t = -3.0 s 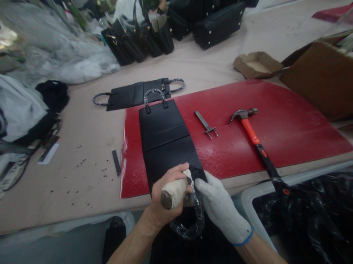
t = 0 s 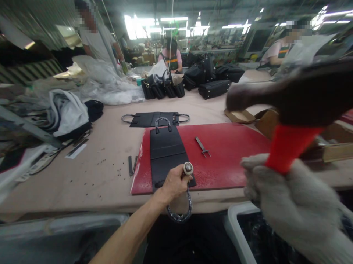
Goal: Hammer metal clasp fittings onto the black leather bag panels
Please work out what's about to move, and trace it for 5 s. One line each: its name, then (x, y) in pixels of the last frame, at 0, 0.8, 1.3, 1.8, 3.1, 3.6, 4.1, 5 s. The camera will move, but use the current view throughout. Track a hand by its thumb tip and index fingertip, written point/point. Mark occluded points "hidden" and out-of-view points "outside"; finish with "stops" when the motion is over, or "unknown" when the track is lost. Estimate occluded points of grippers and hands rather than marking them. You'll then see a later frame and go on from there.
claw hammer with red and black handle: (287, 150) (231, 163) stops
punch tool with white wrapped handle: (188, 171) (186, 173) (162, 154) (111, 173) stops
small metal clasp fitting: hidden hidden (175, 185) (181, 181) (179, 173) (181, 176) hidden hidden
left hand: (189, 178)/(189, 178) (189, 178)/(189, 176) (171, 154)/(167, 155) (116, 176)/(109, 184) (174, 178)/(173, 177) (174, 179)/(174, 179) (167, 188)/(171, 187) (159, 181)/(162, 175)
right hand: (238, 173)/(236, 177) (216, 171)/(217, 163) (191, 197)/(191, 176) (197, 188)/(196, 193) unknown

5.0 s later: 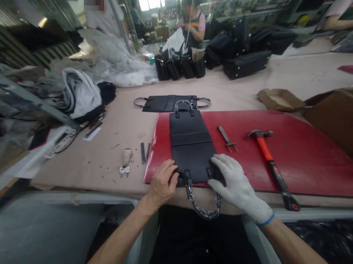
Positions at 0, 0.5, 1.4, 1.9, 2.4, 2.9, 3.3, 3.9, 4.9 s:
flat dark steel chisel: (143, 153) (143, 153) (141, 146) (141, 152) (153, 152) (153, 157) (184, 167) (184, 167) (188, 167)
left hand: (174, 173)/(178, 167) (178, 176)/(184, 166) (143, 147)/(144, 147) (142, 153)/(141, 154) (159, 152)/(154, 151) (163, 158)/(162, 154) (191, 167)/(193, 163) (191, 167)/(193, 163) (194, 167)/(197, 164)
right hand: (211, 178)/(211, 159) (203, 178)/(208, 155) (204, 170)/(207, 152) (204, 173)/(206, 153) stops

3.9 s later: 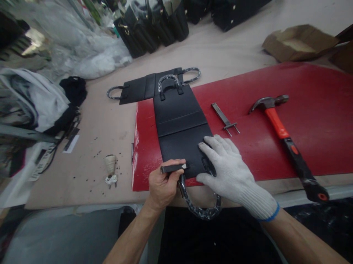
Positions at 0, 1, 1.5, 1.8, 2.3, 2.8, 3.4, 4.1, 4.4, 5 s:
claw hammer with red and black handle: (287, 141) (287, 141) (288, 141) (296, 137) (279, 197) outside (288, 146) stops
flat dark steel chisel: (173, 168) (179, 168) (183, 168) (183, 167) (184, 167) (183, 164) (182, 168) (183, 183) (173, 165) (181, 166)
left hand: (180, 168)/(181, 162) (184, 167)/(187, 164) (186, 167)/(190, 164) (187, 166)/(191, 164) (188, 165)/(192, 164) (187, 165)/(192, 162) (187, 166)/(190, 164) (185, 174)/(189, 171) (180, 165)/(182, 163) (187, 166)/(189, 163)
right hand: (200, 172)/(200, 145) (201, 172)/(200, 146) (278, 151)/(291, 137) (284, 148)/(287, 144) (286, 211)/(287, 213) (330, 247)/(303, 222) (285, 153)/(288, 146) (206, 170)/(205, 147) stops

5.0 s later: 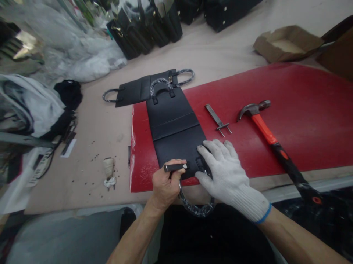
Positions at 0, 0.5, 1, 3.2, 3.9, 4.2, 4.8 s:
claw hammer with red and black handle: (274, 144) (274, 144) (273, 143) (304, 151) stops
flat dark steel chisel: (175, 167) (183, 167) (183, 169) hidden (85, 171) (91, 163) (102, 149)
left hand: (181, 167)/(183, 164) (185, 166)/(189, 163) (186, 165)/(190, 162) unknown
right hand: (199, 170)/(199, 148) (199, 172)/(199, 150) (276, 150)/(276, 145) unknown

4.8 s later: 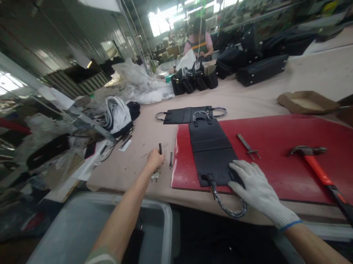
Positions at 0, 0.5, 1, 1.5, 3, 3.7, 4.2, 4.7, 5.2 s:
claw hammer with red and black handle: (328, 183) (328, 183) (328, 183) (328, 183) (323, 172) (338, 178) (270, 185) (299, 183) (317, 182)
flat dark steel chisel: (161, 150) (169, 154) stops
thin round steel punch: (171, 159) (173, 157) (200, 160) (218, 167) (223, 171) (223, 169) (222, 171) (224, 171) (229, 179)
left hand: (162, 156)/(162, 156) (174, 161)/(172, 163) (199, 157)/(194, 157) (217, 168)/(218, 169) (221, 173)/(225, 175) (223, 173)/(226, 175) (223, 174)/(227, 176) (223, 174)/(227, 176) (228, 179)/(231, 181)
right hand: (233, 180)/(231, 166) (233, 183)/(231, 167) (232, 182)/(231, 167) (233, 183)/(232, 167) (290, 172)/(300, 163) (319, 167)/(307, 163) (275, 179)/(277, 184) (295, 188)/(300, 192) (247, 192)/(248, 190)

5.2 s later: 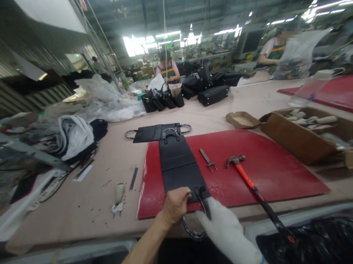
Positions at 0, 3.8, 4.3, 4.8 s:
thin round steel punch: (189, 194) (152, 186) stops
left hand: (189, 195)/(192, 195) (185, 137)/(184, 136) unknown
right hand: (207, 204)/(208, 201) (206, 190)/(204, 180) unknown

